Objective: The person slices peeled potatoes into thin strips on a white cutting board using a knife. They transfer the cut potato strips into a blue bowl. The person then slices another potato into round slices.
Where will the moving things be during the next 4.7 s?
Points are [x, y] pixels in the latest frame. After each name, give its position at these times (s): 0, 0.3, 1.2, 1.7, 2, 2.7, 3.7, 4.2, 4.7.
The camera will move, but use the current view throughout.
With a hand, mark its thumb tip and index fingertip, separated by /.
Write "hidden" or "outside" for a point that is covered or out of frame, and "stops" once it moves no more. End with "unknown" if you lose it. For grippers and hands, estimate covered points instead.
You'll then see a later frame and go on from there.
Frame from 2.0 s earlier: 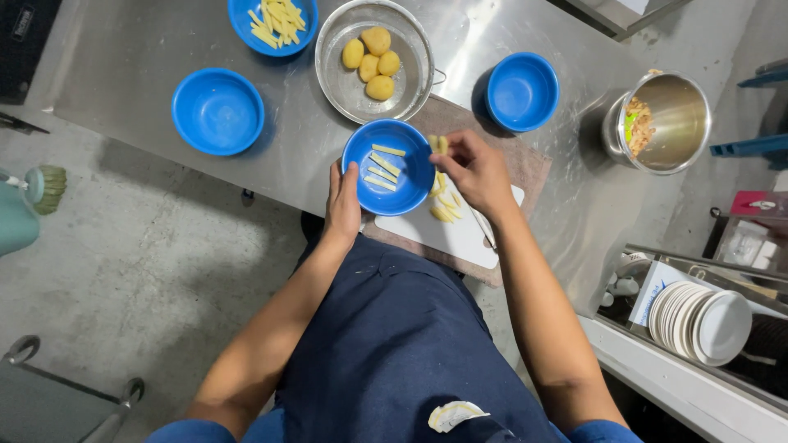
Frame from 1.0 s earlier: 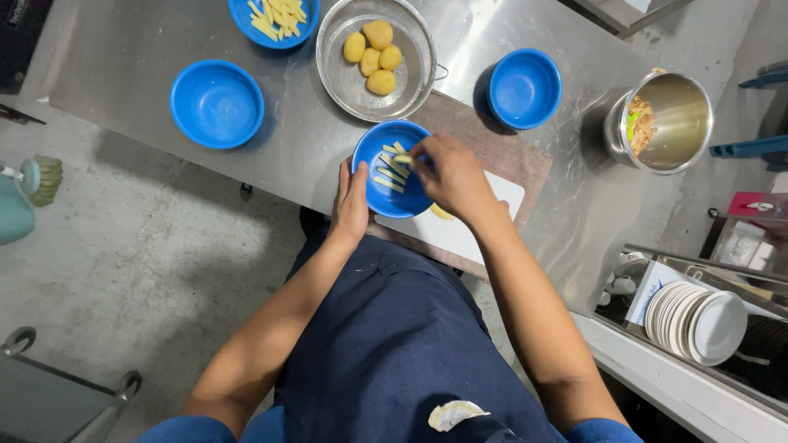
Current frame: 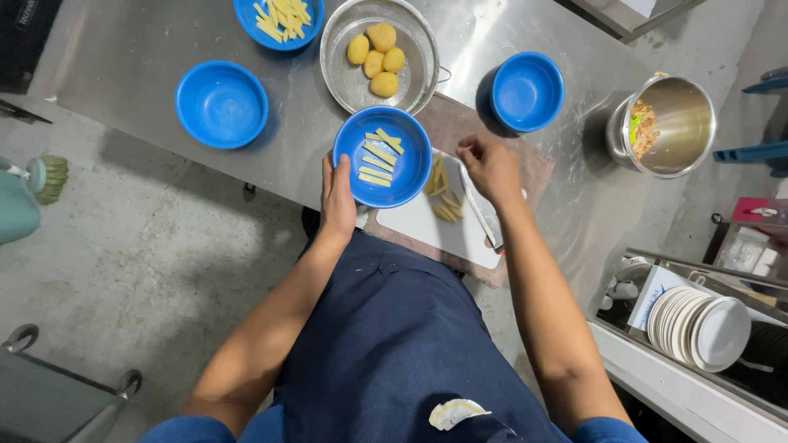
blue plastic bowl with potato strips: [383, 156] [381, 158] [389, 159] [393, 164] [394, 167] [389, 161] stops
potato strip: hidden hidden [457, 136] [400, 158] [369, 169] hidden hidden hidden hidden
potato strip: hidden hidden hidden hidden hidden hidden hidden [421, 145] [399, 178]
left hand: [340, 157]/[347, 145] [339, 158]/[346, 146] [348, 158]/[353, 145] [353, 161]/[359, 148] [355, 164]/[362, 151] [346, 157]/[353, 145] stops
right hand: [461, 149]/[464, 145] [440, 164]/[449, 148] [459, 139]/[458, 136] [409, 138]/[411, 127] [375, 157]/[380, 149] [467, 121]/[465, 132] [451, 162]/[448, 155] [437, 144]/[435, 133] [415, 179]/[403, 173]

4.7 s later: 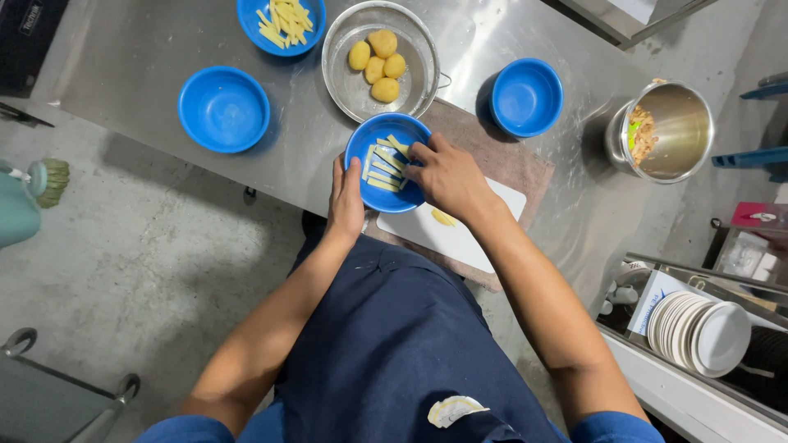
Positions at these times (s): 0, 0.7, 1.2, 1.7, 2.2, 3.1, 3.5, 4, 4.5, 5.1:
blue plastic bowl with potato strips: [390, 162] [384, 158] [377, 162] [372, 160] [388, 163] [393, 169] [389, 167] [385, 168] [389, 173] [389, 176]
left hand: [350, 159]/[359, 149] [341, 158]/[347, 147] [333, 162]/[341, 150] [328, 163]/[335, 150] [345, 163]/[353, 151] [354, 168]/[360, 157] [347, 165]/[356, 156] [342, 166]/[349, 156] [349, 168]/[356, 157] [351, 171]/[358, 161]
right hand: [421, 181]/[409, 175] [451, 158]/[451, 151] [425, 167]/[425, 156] [425, 162]/[430, 156] [448, 112]/[450, 93] [421, 152]/[416, 139] [455, 158]/[459, 148] [425, 187]/[426, 169] [423, 186]/[423, 178] [417, 176]/[429, 179]

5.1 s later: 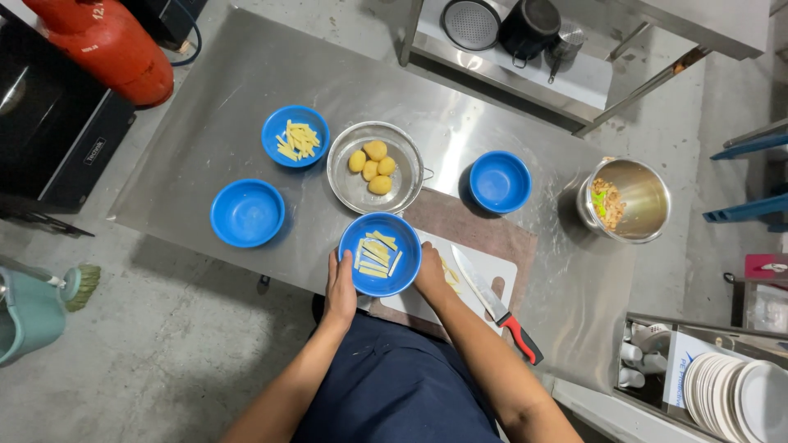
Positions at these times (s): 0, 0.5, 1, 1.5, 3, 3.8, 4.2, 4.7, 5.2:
blue plastic bowl with potato strips: [379, 253] [380, 250] [398, 246] stops
small bunch of potato strips: hidden [429, 248] [459, 217] [397, 226] [399, 232] hidden hidden hidden hidden
potato strip: hidden hidden hidden hidden hidden hidden hidden [440, 259] [409, 228]
left hand: [344, 252]/[351, 243] [344, 247]/[351, 238] [361, 245]/[368, 234] [366, 246]/[371, 236] [360, 247]/[367, 237] [351, 244]/[359, 234] [353, 242]/[359, 233] [355, 242]/[362, 234] [358, 244]/[366, 235]
right hand: [408, 251]/[420, 252] [430, 256]/[425, 249] [461, 216]/[453, 205] [407, 236]/[403, 223] [402, 238]/[401, 223] [447, 205]/[445, 207] [450, 270]/[444, 261] [442, 272]/[445, 261] [419, 237]/[417, 223]

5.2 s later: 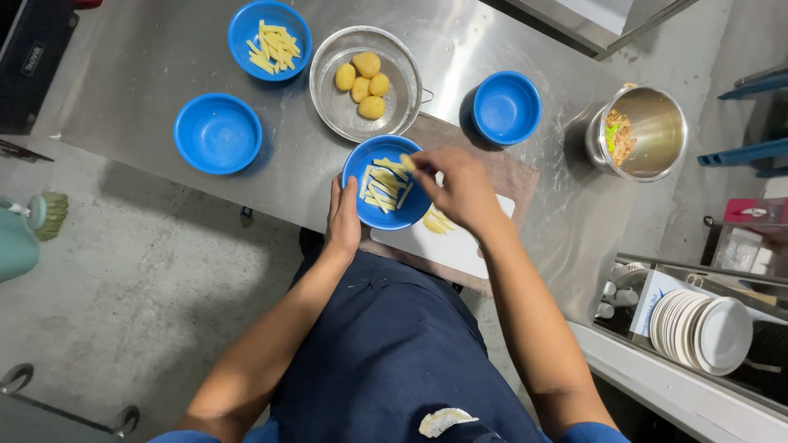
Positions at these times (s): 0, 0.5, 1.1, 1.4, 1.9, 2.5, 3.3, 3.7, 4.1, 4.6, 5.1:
potato strip: [408, 162] [391, 183] hidden hidden hidden hidden hidden hidden hidden hidden hidden
right hand: [419, 173]/[416, 157] [396, 194]/[399, 185] [422, 234]/[432, 205] [430, 225]/[436, 211] [436, 215]/[443, 213] [418, 178]/[415, 163] [452, 149]/[448, 138] [434, 198]/[436, 192] [421, 225]/[436, 206] [429, 230]/[438, 222] [438, 223]/[438, 219]

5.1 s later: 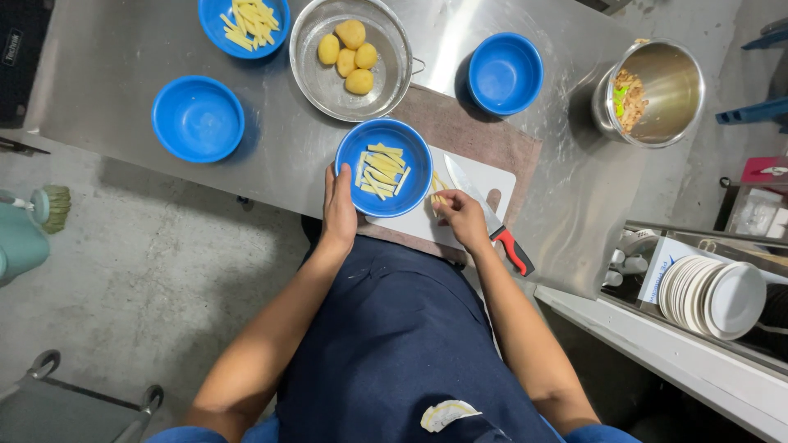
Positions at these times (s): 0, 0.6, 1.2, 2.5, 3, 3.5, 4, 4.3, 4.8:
small bunch of potato strips: [437, 201] [455, 171] [395, 149] [404, 145] [381, 173] hidden hidden hidden hidden
right hand: [436, 203]/[437, 198] [454, 167]/[455, 158] [386, 157]/[392, 144] [398, 155]/[411, 144] [379, 173]/[386, 162] [472, 136]/[468, 138] [437, 211]/[445, 205] [434, 215]/[443, 207] [454, 157]/[457, 151]

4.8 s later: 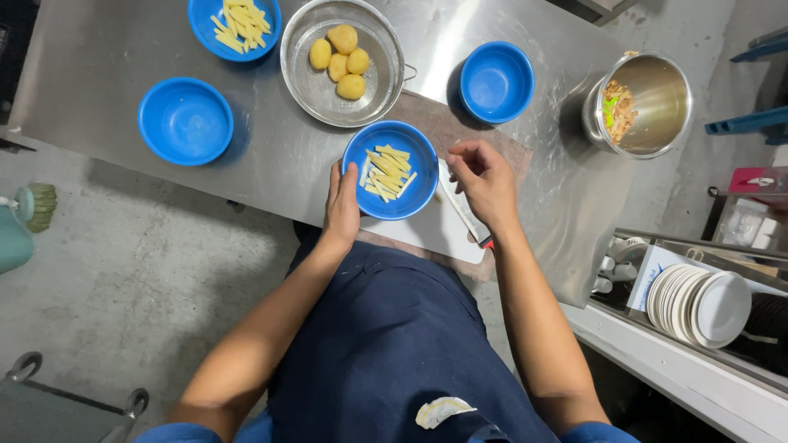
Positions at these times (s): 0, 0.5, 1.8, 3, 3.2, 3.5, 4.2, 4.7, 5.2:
small bunch of potato strips: hidden hidden hidden [437, 173] [450, 157] [422, 164] [393, 178] [422, 167] [422, 164]
right hand: [452, 157]/[455, 152] [383, 163]/[383, 158] [436, 175]/[438, 167] [431, 176]/[440, 174] [447, 160]/[454, 158] [424, 165]/[428, 157] [395, 200]/[398, 191] [426, 177]/[425, 161] [427, 173]/[429, 159]

